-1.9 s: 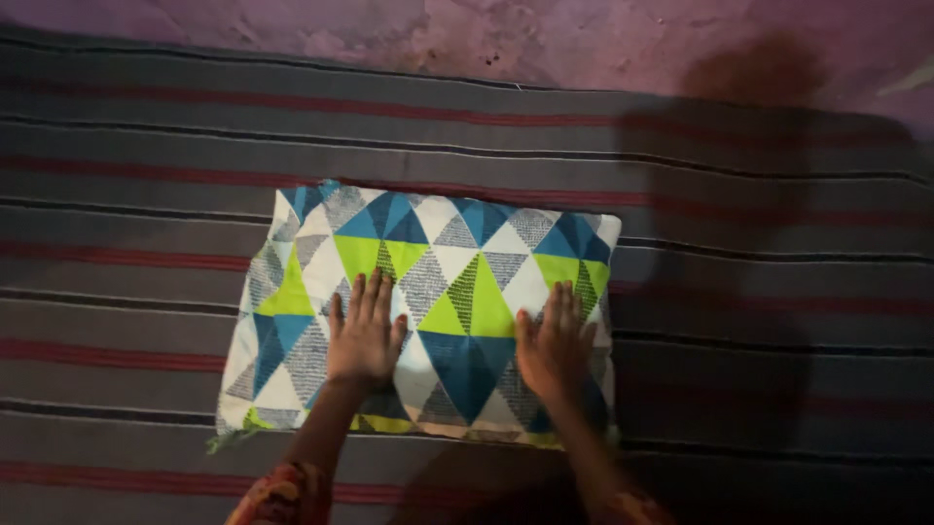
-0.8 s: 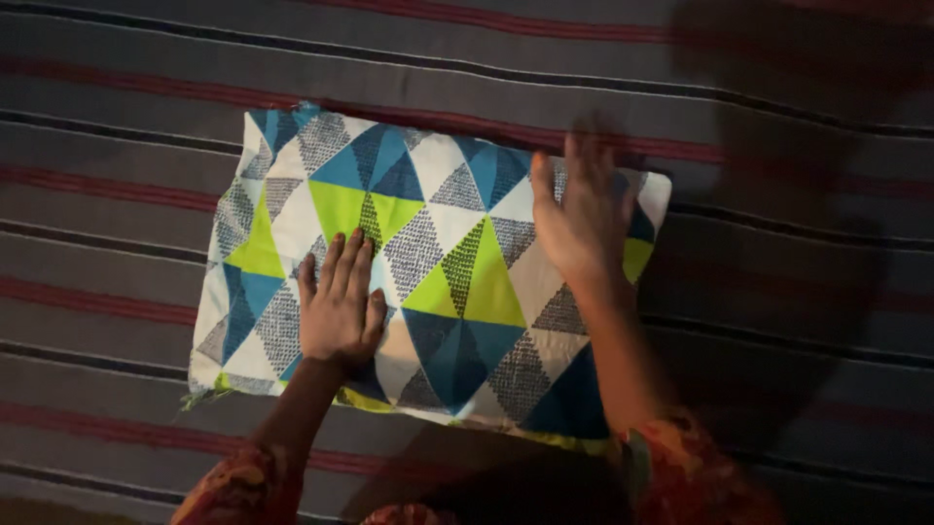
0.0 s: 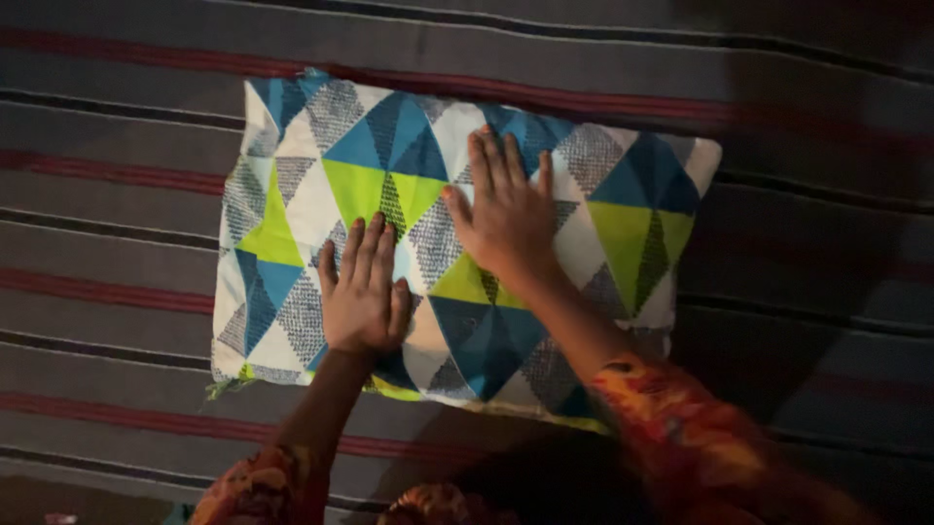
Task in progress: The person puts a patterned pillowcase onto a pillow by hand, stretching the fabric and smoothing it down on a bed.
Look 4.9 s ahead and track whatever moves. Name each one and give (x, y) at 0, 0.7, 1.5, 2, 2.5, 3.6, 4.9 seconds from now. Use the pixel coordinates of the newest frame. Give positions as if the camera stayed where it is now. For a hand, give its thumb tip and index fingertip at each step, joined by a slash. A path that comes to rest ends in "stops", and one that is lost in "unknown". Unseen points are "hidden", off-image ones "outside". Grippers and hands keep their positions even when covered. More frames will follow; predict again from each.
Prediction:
pillow in triangle-patterned pillowcase: (457, 254) (457, 254) (457, 254) (457, 254) (457, 254) (438, 305) (440, 306)
left hand: (398, 280)/(385, 226) (402, 278)/(386, 224) (397, 276)/(382, 220) (397, 263)/(381, 205) (355, 332)/(317, 288) (1, 186)/(56, 177) (271, 315)/(237, 314)
right hand: (447, 189)/(475, 137) (465, 137)/(502, 78) (605, 163)/(637, 138) (575, 250)/(614, 209) (573, 305)/(614, 266) outside (456, 270)/(503, 209)

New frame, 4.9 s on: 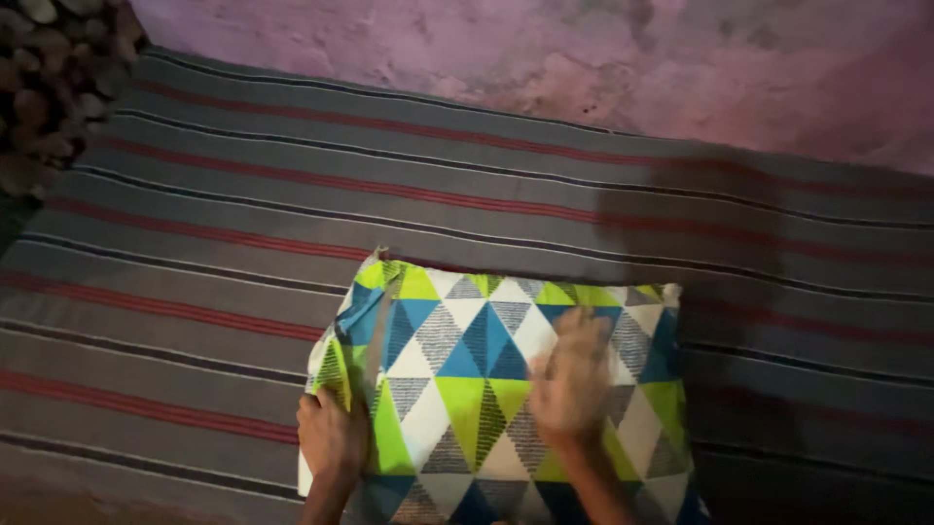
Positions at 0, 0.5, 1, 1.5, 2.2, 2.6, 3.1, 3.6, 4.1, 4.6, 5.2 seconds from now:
pillow in triangle-patterned pillowcase: (499, 401) (503, 411) (509, 414) (505, 401) (508, 396) (501, 383) (491, 391) (491, 391) (491, 391) (491, 391) (489, 380)
left hand: (359, 398)/(329, 394) (357, 453)/(318, 441) (330, 482)/(318, 460) (316, 383)/(307, 346) (379, 382)/(375, 372) (392, 375)/(373, 364) (432, 336)/(412, 304) (424, 336)/(403, 305) (420, 339)/(401, 307) (418, 338)/(398, 307) (308, 438)/(322, 459)
right hand: (534, 359)/(569, 317) (475, 359)/(502, 313) (455, 393)/(466, 352) (458, 391)/(469, 353) (447, 334)/(468, 301) (401, 313)/(419, 282) (494, 305)/(518, 287) (576, 310)/(600, 302) (615, 299)/(618, 302) (602, 349)/(621, 333) (640, 440)/(654, 474)

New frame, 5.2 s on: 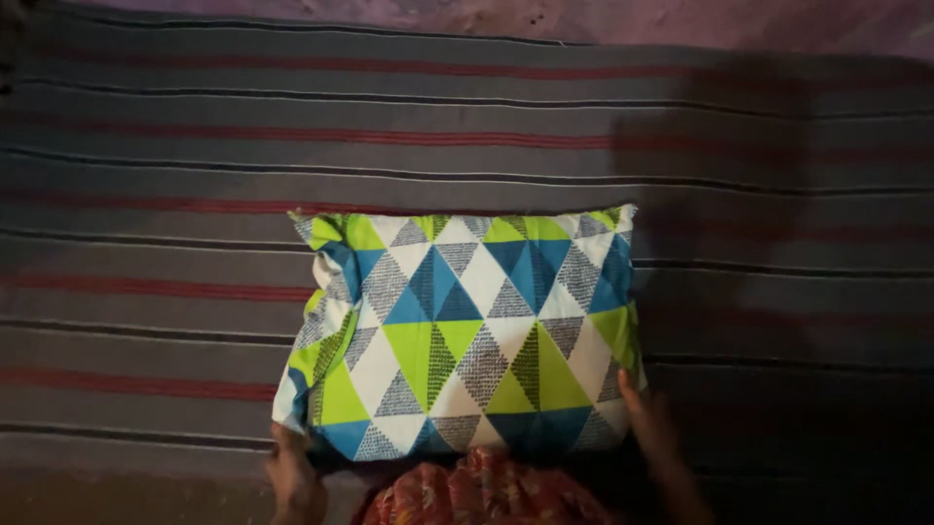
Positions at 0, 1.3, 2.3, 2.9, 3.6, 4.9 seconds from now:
pillow in triangle-patterned pillowcase: (467, 335) (482, 411) (514, 303) (492, 280) (475, 323) (486, 326)
left hand: (288, 418)/(309, 433) (255, 398)/(159, 329) (33, 83)/(55, 75) (327, 283)/(295, 268) (317, 400)/(299, 388) (474, 231)/(472, 222)
right hand: (626, 373)/(641, 401) (789, 294)/(769, 269) (921, 155)/outside (595, 279)/(616, 236) (344, 225)/(366, 196) (569, 234)/(575, 233)

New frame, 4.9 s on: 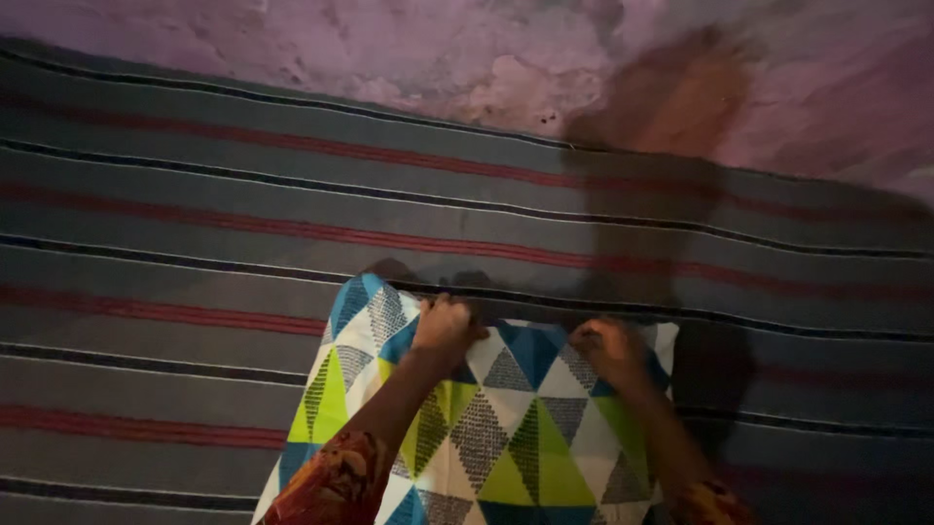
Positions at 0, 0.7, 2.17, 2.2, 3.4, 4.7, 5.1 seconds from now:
pillow in triangle-patterned pillowcase: (482, 426) (491, 400) (487, 425) stops
left hand: (483, 336)/(480, 325) (496, 297)/(498, 279) (345, 281)/(339, 278) (347, 280)/(343, 278) (441, 362)/(424, 313) outside outside
right hand: (573, 340)/(578, 338) (589, 297)/(598, 307) (548, 327)/(566, 304) (545, 328)/(563, 305) (542, 407)/(562, 366) (586, 474)/(614, 435) (637, 460)/(665, 426)

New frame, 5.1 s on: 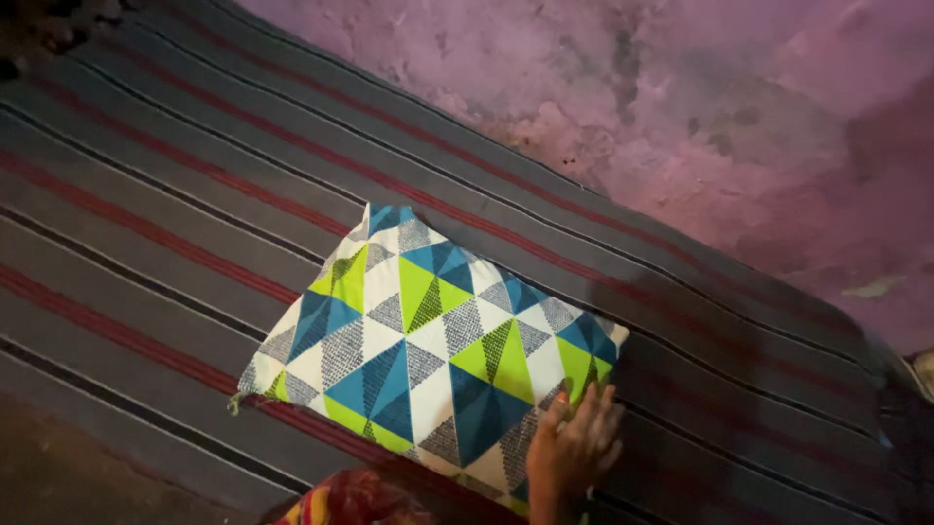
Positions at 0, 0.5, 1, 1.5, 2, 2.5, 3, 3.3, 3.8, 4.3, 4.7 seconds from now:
left hand: (614, 475)/(616, 477) (497, 378)/(490, 386) (379, 342)/(375, 304) (375, 341)/(374, 306) (369, 346)/(369, 311) (373, 343)/(372, 308) (363, 346)/(361, 313) (305, 376)/(256, 360) (260, 386)/(261, 387) (259, 391)/(258, 392) (254, 391)/(252, 384)
right hand: (564, 396)/(596, 385) (500, 387)/(537, 365) (406, 377)/(438, 340) (495, 336)/(529, 314) (533, 323)/(554, 317) (555, 367)/(584, 355) (561, 405)/(585, 396) (445, 397)/(471, 369) (359, 356)/(387, 325) (304, 325)/(322, 293) (372, 318)/(407, 293)

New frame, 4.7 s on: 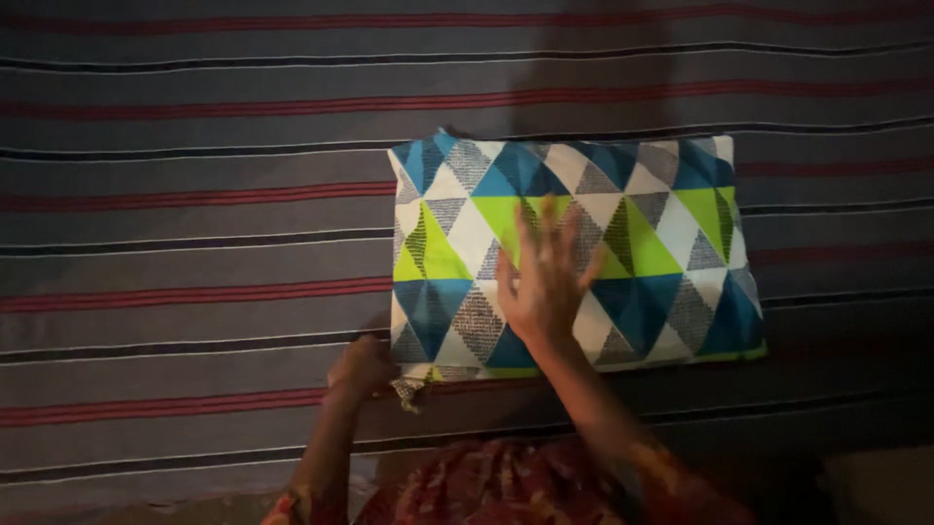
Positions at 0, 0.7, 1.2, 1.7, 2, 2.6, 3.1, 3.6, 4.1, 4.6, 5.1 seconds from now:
left hand: (395, 364)/(388, 358) (528, 296)/(508, 250) (520, 295)/(495, 239) (518, 298)/(486, 252) (529, 286)/(505, 269) (511, 276)/(498, 249) (497, 237)/(480, 209) (471, 214)/(450, 154) (432, 176)/(422, 163) (450, 241)/(438, 224) (478, 256)/(461, 230)
right hand: (494, 254)/(515, 211) (601, 261)/(623, 250) (714, 251)/(744, 233) (768, 224)/(804, 208) (681, 217)/(701, 195) (711, 123)/(711, 130) (623, 119)/(623, 120) (535, 116)/(545, 94) (489, 128)/(502, 111) (487, 196)/(493, 171) (511, 244)/(520, 198)

